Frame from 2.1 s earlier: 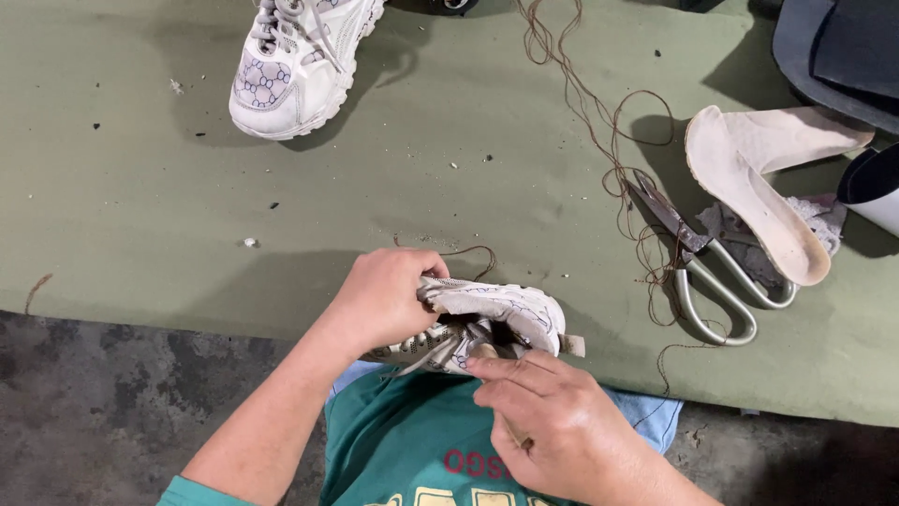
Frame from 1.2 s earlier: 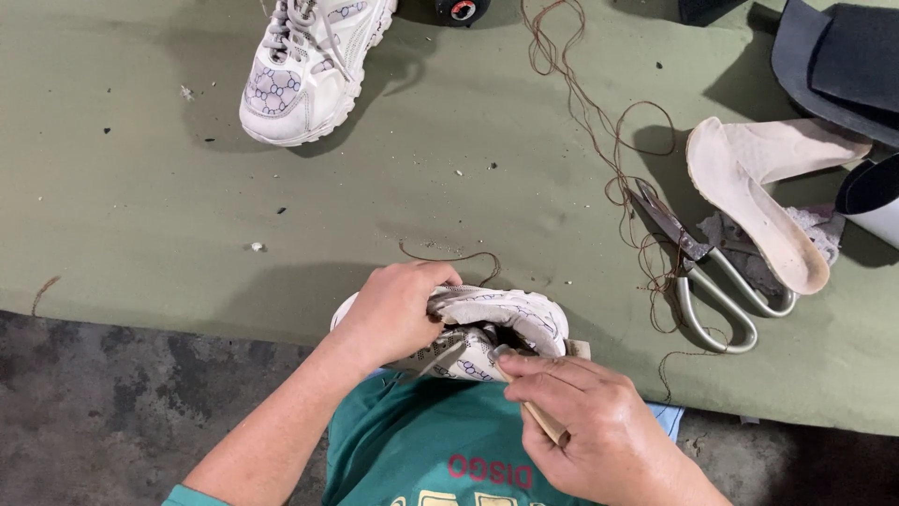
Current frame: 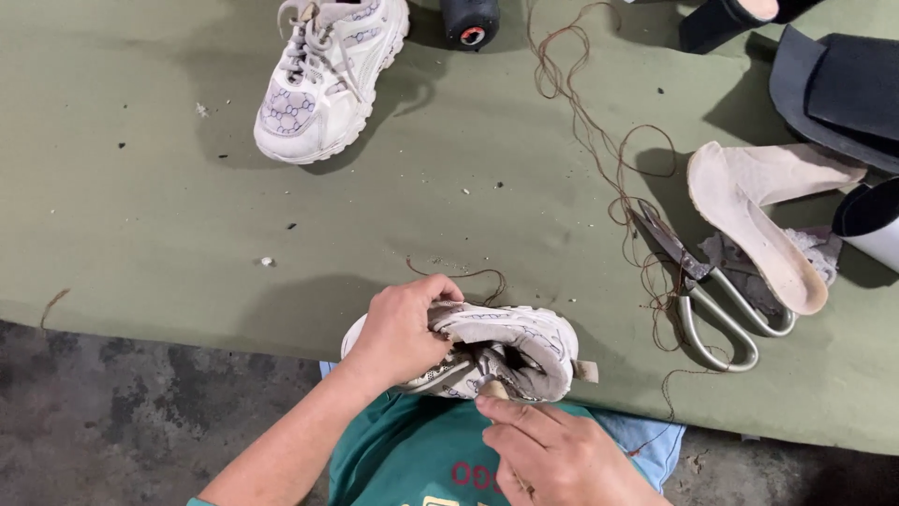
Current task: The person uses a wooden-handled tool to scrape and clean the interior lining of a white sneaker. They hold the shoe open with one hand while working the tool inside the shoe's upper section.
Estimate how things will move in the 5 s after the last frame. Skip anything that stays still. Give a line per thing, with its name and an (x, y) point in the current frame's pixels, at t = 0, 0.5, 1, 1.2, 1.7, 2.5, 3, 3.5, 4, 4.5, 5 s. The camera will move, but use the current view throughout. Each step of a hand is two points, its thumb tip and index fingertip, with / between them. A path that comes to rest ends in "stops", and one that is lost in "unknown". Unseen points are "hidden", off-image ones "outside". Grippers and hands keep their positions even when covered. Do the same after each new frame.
right hand: (507, 446)/(496, 442) (514, 454)/(500, 450) (517, 445)/(501, 445) (514, 444)/(498, 443) (525, 442)/(504, 434) (521, 438)/(501, 427) (519, 431)/(497, 418) (520, 435)/(500, 427) (517, 423)/(497, 416) stops

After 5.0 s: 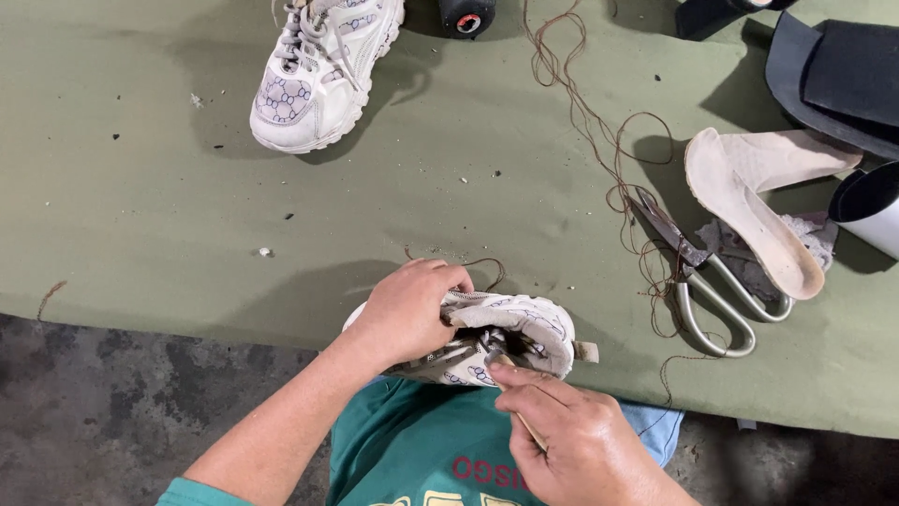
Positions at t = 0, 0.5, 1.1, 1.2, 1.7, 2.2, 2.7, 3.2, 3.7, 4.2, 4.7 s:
right hand: (525, 409)/(502, 405) (527, 421)/(509, 415) (523, 406)/(502, 405) (522, 408)/(503, 407) (523, 407)/(503, 401) (526, 402)/(506, 396) (526, 406)/(509, 401) (530, 405)/(510, 402) (537, 402)/(516, 402) stops

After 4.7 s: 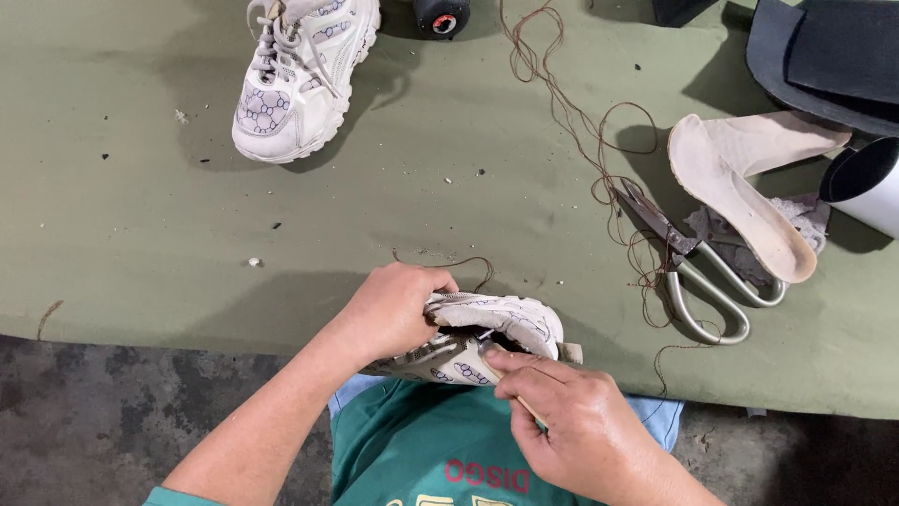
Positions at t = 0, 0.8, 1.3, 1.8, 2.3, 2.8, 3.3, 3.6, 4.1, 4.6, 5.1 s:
right hand: (524, 393)/(502, 396) (517, 391)/(497, 396) (523, 391)/(501, 395) (522, 388)/(502, 391) (521, 387)/(503, 389) (513, 380)/(497, 354) (519, 379)/(498, 366) (518, 383)/(507, 375) stops

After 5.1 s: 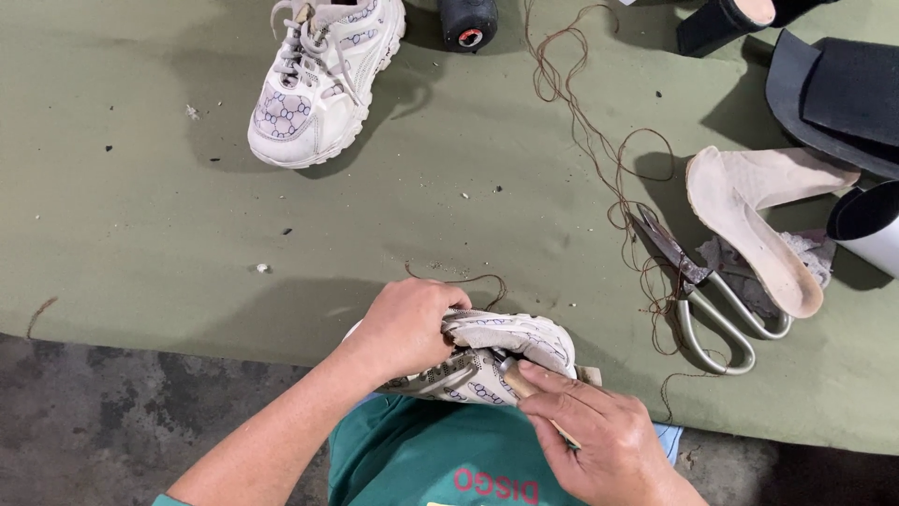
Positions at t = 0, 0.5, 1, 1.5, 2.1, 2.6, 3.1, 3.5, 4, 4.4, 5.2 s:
right hand: (538, 410)/(523, 405) (539, 411)/(526, 408) (548, 408)/(534, 406) (546, 422)/(535, 419) (556, 415)/(527, 376) (557, 419)/(535, 394) (546, 406)/(522, 384) (540, 407)/(518, 385) (551, 408)/(521, 387) (540, 405)/(513, 384) (539, 410)/(515, 392)

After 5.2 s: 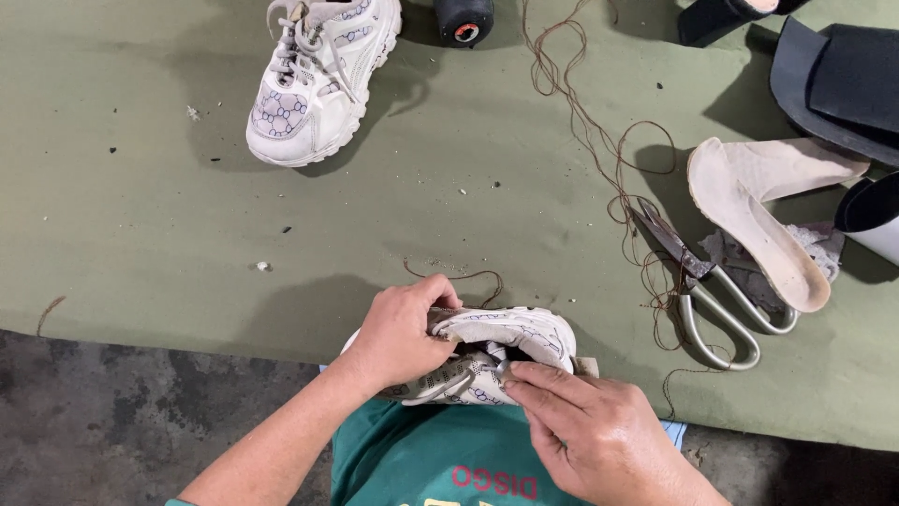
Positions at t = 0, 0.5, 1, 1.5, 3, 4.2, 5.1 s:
left hand: (449, 338)/(452, 314) (448, 337)/(454, 315) (448, 339)/(453, 313) (445, 328)/(459, 302) (454, 348)/(457, 315) (441, 341)/(444, 320) (430, 354)/(449, 312)
right hand: (533, 404)/(508, 386) (533, 406)/(508, 385) (532, 406)/(510, 391) (534, 402)/(514, 389) (547, 423)/(516, 384) (532, 407)/(511, 376) (523, 405)/(509, 375)

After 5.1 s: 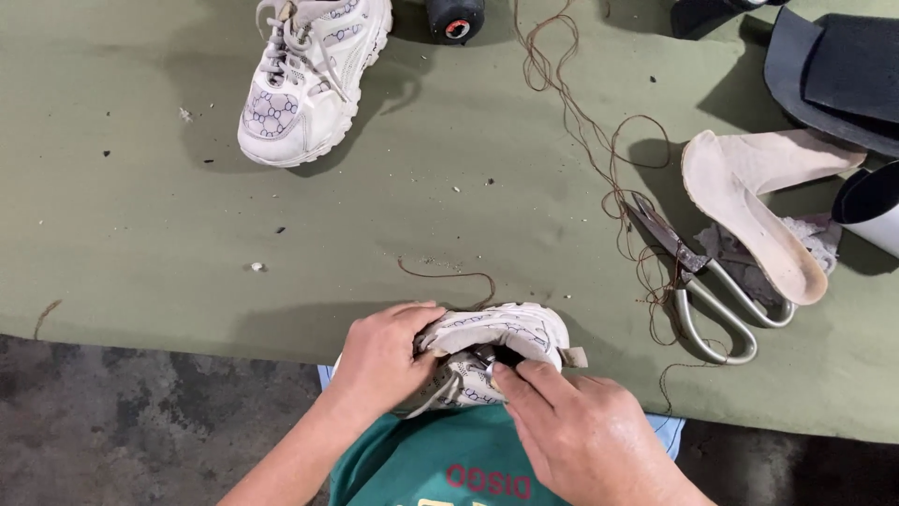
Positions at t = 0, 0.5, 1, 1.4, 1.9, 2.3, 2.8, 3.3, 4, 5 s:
wooden-handled tool: (511, 382) (508, 389) (506, 386) (507, 385) (507, 389) (507, 387) (507, 385) (503, 379) (504, 390) (501, 412)
left hand: (423, 352)/(443, 309) (426, 353)/(443, 310) (429, 350)/(444, 312) (432, 347)/(447, 315) (425, 349)/(447, 317) (432, 347)/(447, 317) (431, 347)/(447, 318) (435, 341)/(449, 321) (427, 342)/(447, 315) (429, 348)/(430, 335)
right hand: (515, 402)/(501, 371) (528, 408)/(498, 377) (530, 405)/(496, 374) (523, 401)/(495, 374) (519, 409)/(496, 377) (514, 405)/(497, 375) (507, 401)/(496, 371) (516, 394)/(493, 367) (517, 402)/(494, 380) (516, 425)/(495, 400)

